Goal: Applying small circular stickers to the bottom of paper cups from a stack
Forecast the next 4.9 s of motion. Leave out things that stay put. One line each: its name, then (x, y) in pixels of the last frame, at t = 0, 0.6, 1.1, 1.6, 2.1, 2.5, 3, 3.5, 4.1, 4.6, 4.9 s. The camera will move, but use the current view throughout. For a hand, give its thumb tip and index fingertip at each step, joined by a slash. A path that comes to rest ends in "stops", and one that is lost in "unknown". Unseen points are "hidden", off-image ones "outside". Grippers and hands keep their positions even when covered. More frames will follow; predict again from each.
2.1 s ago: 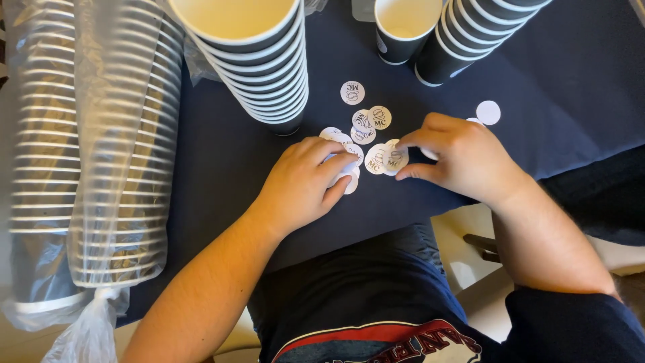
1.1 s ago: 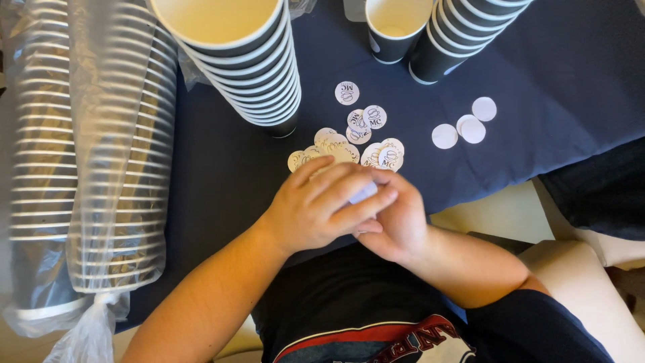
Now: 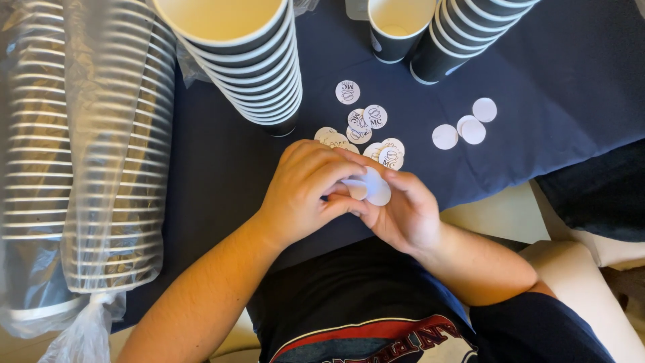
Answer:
bunch of white sticker backings: (370, 187) (451, 121) (449, 123) (449, 123) (449, 123) hidden hidden hidden hidden hidden hidden
white round sticker backing: hidden hidden hidden (346, 164) (328, 170) (392, 131) (448, 112) (448, 112) hidden hidden hidden
white round sticker backing: hidden hidden hidden hidden hidden hidden hidden (340, 167) (447, 109) stops
white round sticker backing: hidden hidden hidden hidden hidden hidden hidden hidden hidden (346, 177) (399, 136)
left hand: (375, 207)/(367, 169) (365, 190)/(365, 154) (346, 183)/(344, 150) (352, 174)/(347, 149) (319, 162)/(341, 178) (340, 172)/(345, 162) (337, 197)/(336, 166) (327, 164)/(333, 158) (347, 176)/(338, 177) (341, 169)/(344, 170) (336, 192)/(316, 183)
right hand: (392, 172)/(338, 148) (433, 122)/(438, 105) (387, 177)/(386, 149) (373, 163)/(374, 140) (336, 168)/(331, 160) (406, 126)/(396, 116) (392, 160)/(401, 147) (355, 169)/(350, 153) (410, 142)/(423, 113) (360, 189)/(358, 164) (411, 140)/(414, 129)

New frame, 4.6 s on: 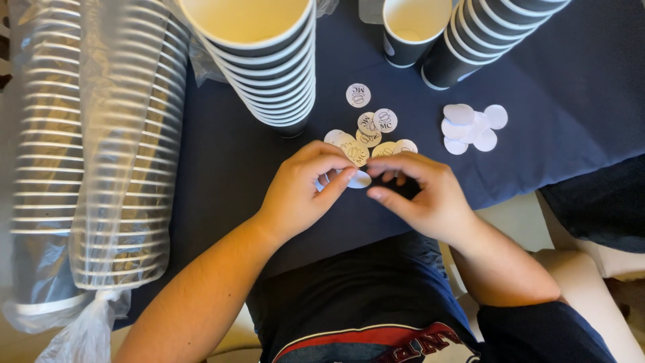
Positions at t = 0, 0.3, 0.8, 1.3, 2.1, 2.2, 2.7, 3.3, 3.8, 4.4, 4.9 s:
white round sticker backing: (357, 179) (410, 140) (435, 116) (435, 116) (435, 116) (435, 116) (435, 116) (435, 116) (435, 116) (435, 116) hidden
white round sticker backing: hidden (325, 187) (324, 185) (350, 182) (440, 126) (440, 126) (440, 126) (440, 126) (440, 126) hidden hidden
clump of round MC stickers: (393, 150) (393, 150) (393, 150) (393, 150) (395, 153) (394, 152) (378, 166) (363, 198) (346, 169) (342, 169) hidden
left hand: (351, 171)/(354, 172) (345, 193)/(325, 184) (331, 198)/(313, 180) (340, 184)/(350, 178) (341, 179)/(351, 169) (342, 180)/(351, 169) (351, 180)/(344, 133) (359, 194)/(360, 198) (329, 163)/(333, 168) (317, 169)/(325, 168) (322, 161)/(325, 164)
right hand: (370, 192)/(369, 167) (421, 144)/(424, 134) (371, 182)/(373, 167) (355, 193)/(354, 171) (399, 163)/(401, 140) (402, 160)/(402, 138) (390, 166)/(382, 152) (381, 189)/(387, 199) (400, 158)/(419, 179) (414, 157)/(446, 155) (352, 200)/(361, 155)

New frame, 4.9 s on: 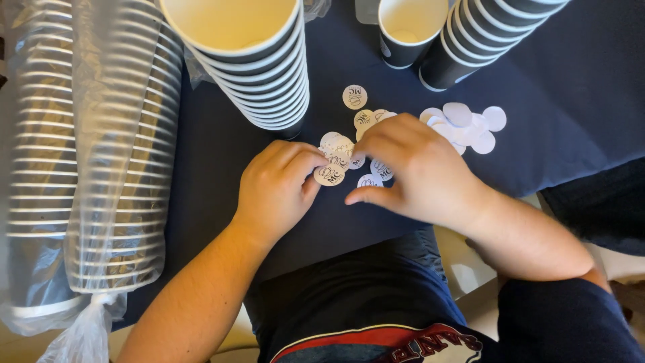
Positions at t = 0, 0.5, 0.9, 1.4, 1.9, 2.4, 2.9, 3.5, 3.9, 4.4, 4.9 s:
round MC logo sticker: (329, 174) (332, 167) (315, 163) (322, 159) (326, 163) (329, 178) (330, 186) (336, 177) (336, 169) (336, 161) (335, 166)
left hand: (318, 163)/(320, 166) (318, 166)/(321, 156) (321, 160)/(318, 158) (321, 155)/(318, 154) (324, 161)/(322, 161) (315, 169)/(321, 171) (321, 177)/(322, 180) (320, 171)/(324, 175) (323, 172)/(321, 163) (325, 168)/(330, 164) (326, 172)/(333, 169)
right hand: (347, 202)/(356, 157) (346, 151)/(345, 151) (327, 168)/(318, 162) (332, 172)/(326, 167) (337, 176)/(335, 176) (336, 186)/(336, 190) (340, 195)/(338, 199) (338, 191)/(346, 180) (345, 177)/(353, 170) (347, 163)/(345, 158) (343, 160)/(334, 159)

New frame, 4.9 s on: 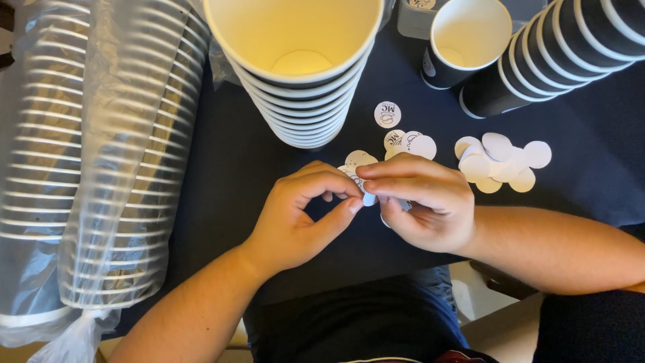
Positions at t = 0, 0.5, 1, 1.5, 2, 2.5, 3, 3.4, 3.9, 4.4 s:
stack of black paper cups: (297, 69) (297, 69) (297, 69) (297, 69) (297, 69) (297, 69) (297, 69) (297, 69) (307, 71) (184, 117)
round MC logo sticker: (368, 197) (365, 203) (359, 195) (369, 192) (366, 181) (366, 186) (362, 177) (362, 172) (361, 160) (370, 179)
left hand: (357, 202)/(365, 199) (360, 210)/(359, 208) (358, 200)/(352, 197) (352, 197)/(350, 196) (348, 190)/(345, 191) (347, 195)/(344, 196) (351, 192)/(355, 192) (320, 181)/(324, 185) (331, 152)/(289, 102) (318, 190)/(284, 127)
right hand: (377, 190)/(368, 189) (370, 196)/(350, 189) (358, 205)/(350, 182) (384, 150)/(372, 154) (366, 200)/(394, 179) (383, 169)/(387, 183) (376, 157)/(376, 195) (375, 165)/(368, 161) (376, 158)/(374, 152) (379, 189)/(384, 175)

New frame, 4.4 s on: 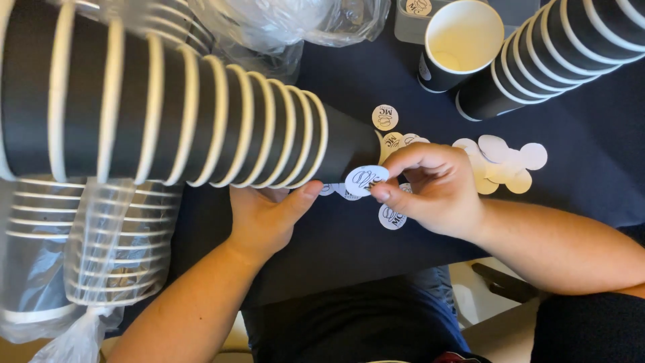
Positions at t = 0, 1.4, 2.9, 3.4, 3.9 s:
stack of black paper cups: (186, 121) (214, 193) (272, 127) (268, 147) (173, 158)
black paper cup: (348, 143) (351, 149) (363, 212) (371, 226) (416, 184)
round MC logo sticker: (366, 180) (367, 169) (359, 225) (369, 250) hidden
left hand: (316, 192)/(283, 131) (330, 189)/(303, 130) (325, 217)/(324, 172) (352, 239)/(359, 168) (296, 197)/(269, 127)
right hand: (374, 191)/(380, 177) (379, 176)/(395, 170) (367, 215)/(337, 165) (364, 269)/(355, 229) (397, 213)/(407, 134)

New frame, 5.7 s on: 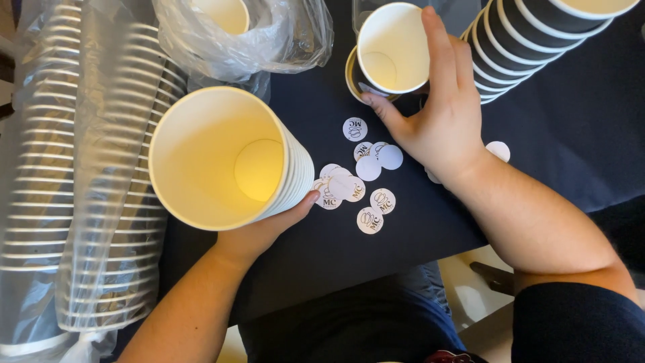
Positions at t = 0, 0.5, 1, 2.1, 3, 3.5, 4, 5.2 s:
stack of black paper cups: (235, 161) (240, 162) (244, 120) (308, 83) stops
round MC logo sticker: (355, 129) (355, 129) (355, 129) (345, 145) (325, 199) (326, 217) (323, 225) (339, 200)
left hand: (312, 196)/(282, 166) (313, 198)/(287, 160) (307, 181)/(261, 136) (315, 180)/(305, 157) (315, 190)/(311, 191) (314, 205)/(314, 205) (316, 207)/(318, 213) (326, 213)/(328, 208)
right hand: (364, 92)/(432, 15) (341, 132)/(405, 27) (368, 103)/(390, 45) (347, 158)/(347, 132) (327, 211)/(314, 193) (331, 221)/(319, 219) (332, 226)/(323, 230) (335, 205)/(322, 187)

